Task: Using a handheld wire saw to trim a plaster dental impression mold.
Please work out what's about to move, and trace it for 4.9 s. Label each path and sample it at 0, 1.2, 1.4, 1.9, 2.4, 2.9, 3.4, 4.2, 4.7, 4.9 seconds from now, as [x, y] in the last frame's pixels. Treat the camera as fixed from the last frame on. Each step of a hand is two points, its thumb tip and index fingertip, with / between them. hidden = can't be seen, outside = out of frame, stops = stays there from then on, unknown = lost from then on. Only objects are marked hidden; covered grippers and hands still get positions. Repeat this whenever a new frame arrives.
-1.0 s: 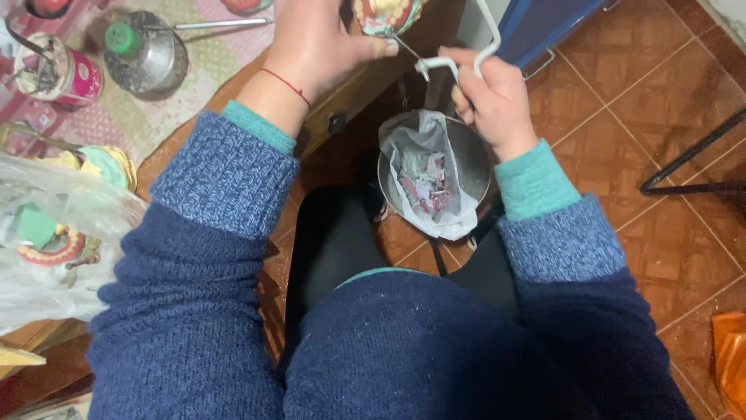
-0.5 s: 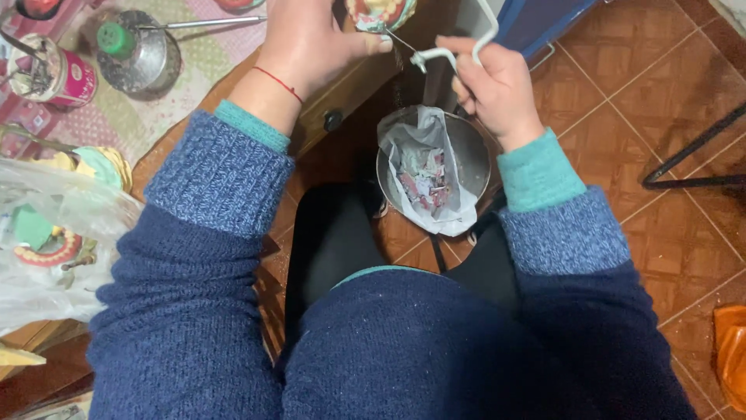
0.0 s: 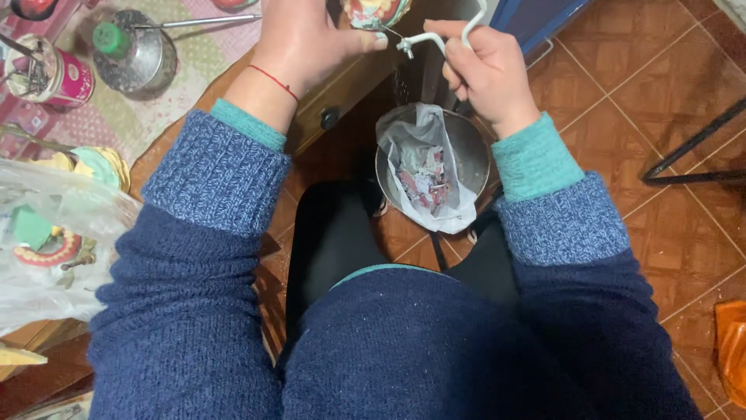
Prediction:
plaster dental mold with pink gums and teeth: [375, 8] [378, 8] [376, 12] [366, 15] [364, 19] [361, 15] [367, 16] [361, 9] [366, 8] [371, 9]
white-framed wire saw: [469, 23] [471, 34] [467, 40] [442, 52] [416, 24] [392, 15] [388, 18] outside outside outside
left hand: [374, 48]/outside [378, 49]/outside [376, 50]/outside [376, 51]/[351, 14] [381, 49]/[348, 12] [376, 40]/[353, 20] [368, 38]/[345, 21] [378, 38]/[353, 19] [381, 48]/[354, 14] [376, 48]/[349, 3]
right hand: [450, 49]/[429, 35] [454, 63]/[431, 51] [449, 68]/[427, 57] [434, 83]/[425, 65] [392, 36]/[390, 4] [371, 31]/[361, 15] [370, 36]/[361, 24] [381, 13]/outside [388, 12]/[380, 5] [437, 24]/[434, 19]

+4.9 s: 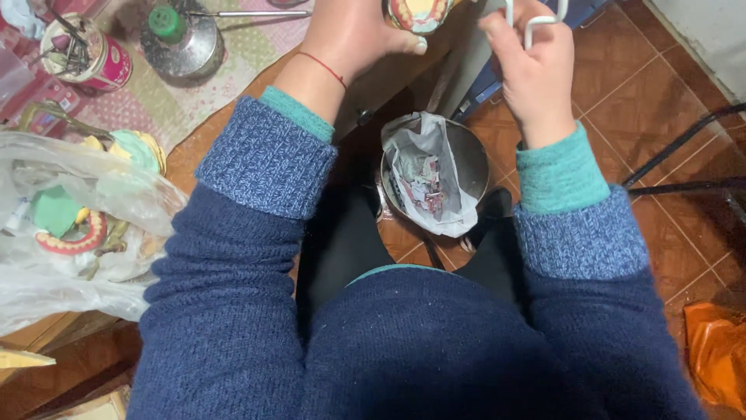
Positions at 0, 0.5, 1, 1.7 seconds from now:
plaster dental mold with pink gums and teeth: [418, 13] [502, 56] [492, 65] [705, 194]
white-framed wire saw: [542, 16] [602, 67] [566, 73] outside
left hand: [418, 50]/[398, 4] [461, 67]/[490, 53] [464, 69]/[476, 63] [663, 231]/[703, 161]
right hand: [490, 34]/[486, 29] [603, 97]/[595, 70] [606, 106]/[590, 85] [712, 293]/[705, 296]

